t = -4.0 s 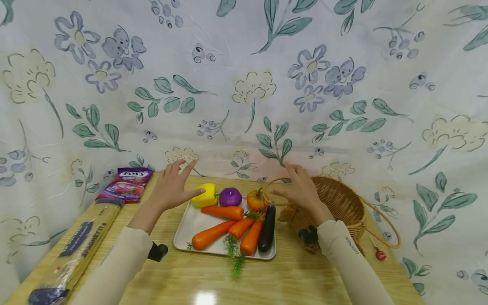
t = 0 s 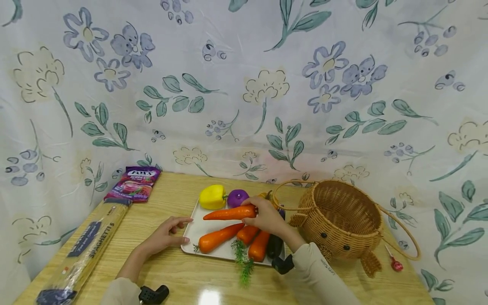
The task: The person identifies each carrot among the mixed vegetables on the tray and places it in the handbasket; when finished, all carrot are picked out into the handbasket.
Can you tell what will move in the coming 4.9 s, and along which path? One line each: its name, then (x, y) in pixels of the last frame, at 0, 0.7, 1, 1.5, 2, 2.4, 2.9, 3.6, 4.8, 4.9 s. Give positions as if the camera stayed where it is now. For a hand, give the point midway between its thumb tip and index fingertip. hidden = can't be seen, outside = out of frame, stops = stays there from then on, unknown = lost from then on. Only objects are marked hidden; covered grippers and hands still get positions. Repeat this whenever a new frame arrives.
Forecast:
orange carrot with green leaves: (233, 213) (241, 204) (252, 200) (282, 190) (311, 187) (331, 186) (351, 190) (339, 195) (334, 203) (334, 203)
right hand: (236, 214) (246, 205) (257, 199) (286, 191) (316, 189) (337, 189) (354, 193) (340, 196) (331, 205) (331, 206)

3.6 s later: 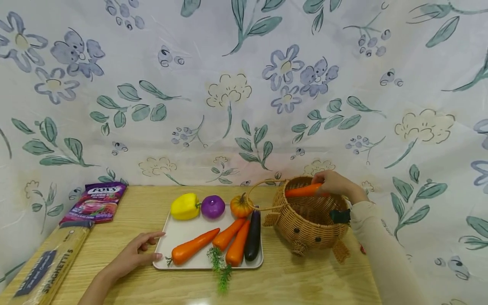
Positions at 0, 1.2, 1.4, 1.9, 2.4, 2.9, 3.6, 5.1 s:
orange carrot with green leaves: (307, 191) (305, 198) (304, 198) (303, 201) (304, 206) (306, 212) stops
right hand: (309, 191) (303, 201) stops

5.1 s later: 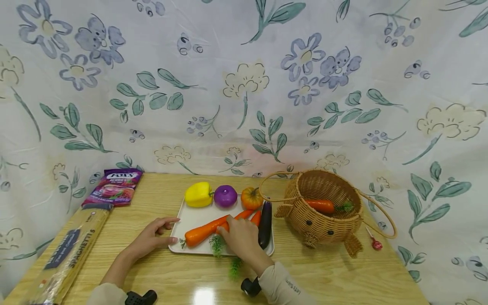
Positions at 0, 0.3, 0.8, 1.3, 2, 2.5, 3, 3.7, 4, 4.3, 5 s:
orange carrot with green leaves: (238, 219) (231, 223) (227, 224) (231, 227) (240, 222) (250, 223) (258, 222) (283, 200) (299, 189) (312, 184) (330, 184)
right hand: (218, 226) (213, 230) (217, 230) (227, 233) (240, 229) (251, 230) (261, 229) (287, 205) (301, 194) (315, 189) (334, 188)

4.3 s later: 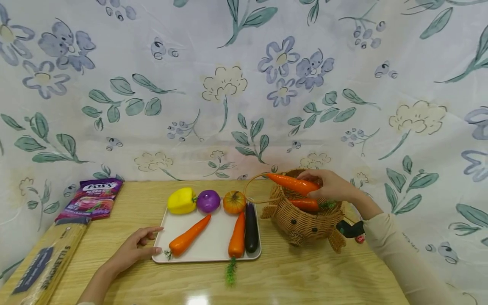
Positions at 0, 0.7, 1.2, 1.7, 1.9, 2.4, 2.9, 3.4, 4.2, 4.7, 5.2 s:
orange carrot with green leaves: (295, 184) (312, 183) (307, 185) (304, 189) (303, 190) (303, 192) (301, 195) (301, 200) stops
right hand: (297, 188) (316, 186) (311, 187) (304, 189) (302, 191) (301, 191) (300, 194) (299, 194) (288, 183) (242, 222) (225, 237)

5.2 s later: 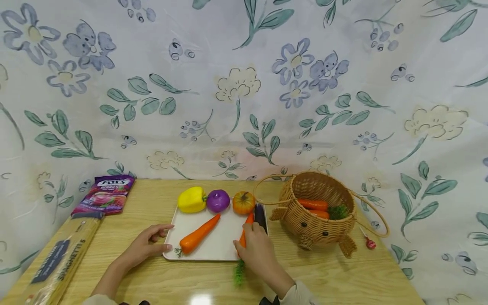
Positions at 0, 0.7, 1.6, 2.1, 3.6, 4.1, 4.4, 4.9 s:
orange carrot with green leaves: (246, 232) (241, 233) (239, 234) (234, 239) (248, 229) (256, 224) (266, 214) (289, 196)
right hand: (234, 237) (227, 244) (227, 247) (232, 247) (249, 233) (260, 226) (270, 216) (292, 198)

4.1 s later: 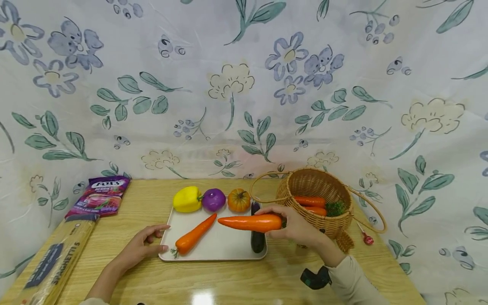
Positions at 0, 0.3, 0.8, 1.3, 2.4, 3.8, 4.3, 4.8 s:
orange carrot with green leaves: (252, 223) (262, 213) (286, 194) (304, 186) (315, 186) (309, 192) stops
right hand: (255, 225) (265, 215) (288, 197) (305, 187) (317, 186) (305, 192) (305, 191) (297, 180)

